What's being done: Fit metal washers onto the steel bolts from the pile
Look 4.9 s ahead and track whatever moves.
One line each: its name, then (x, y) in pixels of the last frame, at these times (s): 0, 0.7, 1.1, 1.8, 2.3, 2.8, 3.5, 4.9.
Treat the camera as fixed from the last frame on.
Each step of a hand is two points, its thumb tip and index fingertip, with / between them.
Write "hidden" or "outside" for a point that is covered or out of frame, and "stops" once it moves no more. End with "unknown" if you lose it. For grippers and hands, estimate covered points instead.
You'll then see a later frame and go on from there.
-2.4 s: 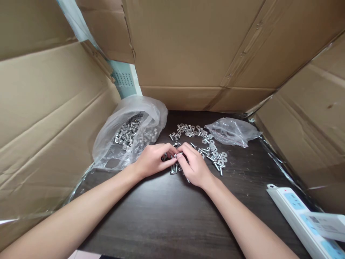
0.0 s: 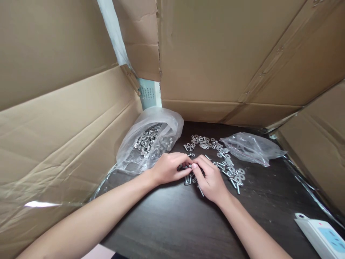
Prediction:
left hand: (192, 168)/(191, 166) (192, 169)/(191, 166) (193, 169)/(192, 166) (192, 168)/(191, 166) (192, 169)/(190, 165) (163, 132)/(152, 144) (155, 132)/(153, 133) (180, 159)/(189, 151)
right hand: (193, 164)/(190, 169) (193, 164)/(191, 170) (193, 165)/(190, 168) (193, 163)/(192, 171) (195, 162)/(191, 165) (201, 161)/(195, 160) (201, 161)/(196, 159) (203, 164)/(199, 161)

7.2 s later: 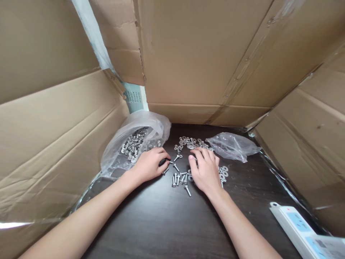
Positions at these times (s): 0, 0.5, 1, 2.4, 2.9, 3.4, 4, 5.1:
right hand: (191, 156)/(190, 152) (192, 157)/(187, 156) (185, 166)/(176, 159) (187, 156)/(187, 151) (188, 156)/(185, 154) (195, 155)/(190, 154) (190, 158)/(188, 154) (188, 160)/(188, 160)

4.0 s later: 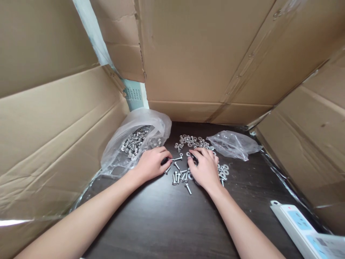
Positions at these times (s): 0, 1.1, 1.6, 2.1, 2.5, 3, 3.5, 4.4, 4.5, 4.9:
flat metal washer: (188, 154) (187, 158) (187, 158) (187, 157) (181, 157) (180, 158) (178, 159) (176, 159) stops
left hand: (170, 160)/(170, 159) (171, 157)/(171, 157) (175, 161)/(175, 160) (175, 162)/(176, 161) (176, 161)/(177, 160) (175, 161)/(176, 159) (177, 162)/(178, 158) (176, 163)/(177, 159) (176, 162)/(176, 158) (174, 161)/(173, 158)
right hand: (191, 156)/(188, 152) (188, 158)/(188, 158) (189, 159)/(189, 158) (188, 159)/(187, 160) (185, 159)/(181, 160) (185, 160)/(179, 160) (182, 162)/(179, 158) (186, 162)/(185, 155) (186, 162)/(184, 155) (187, 159)/(182, 157)

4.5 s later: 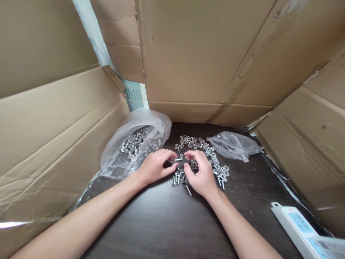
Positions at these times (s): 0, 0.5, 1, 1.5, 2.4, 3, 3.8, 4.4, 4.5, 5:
right hand: (187, 163)/(184, 157) (188, 161)/(182, 158) (187, 162)/(184, 162) (182, 162)/(178, 161) stops

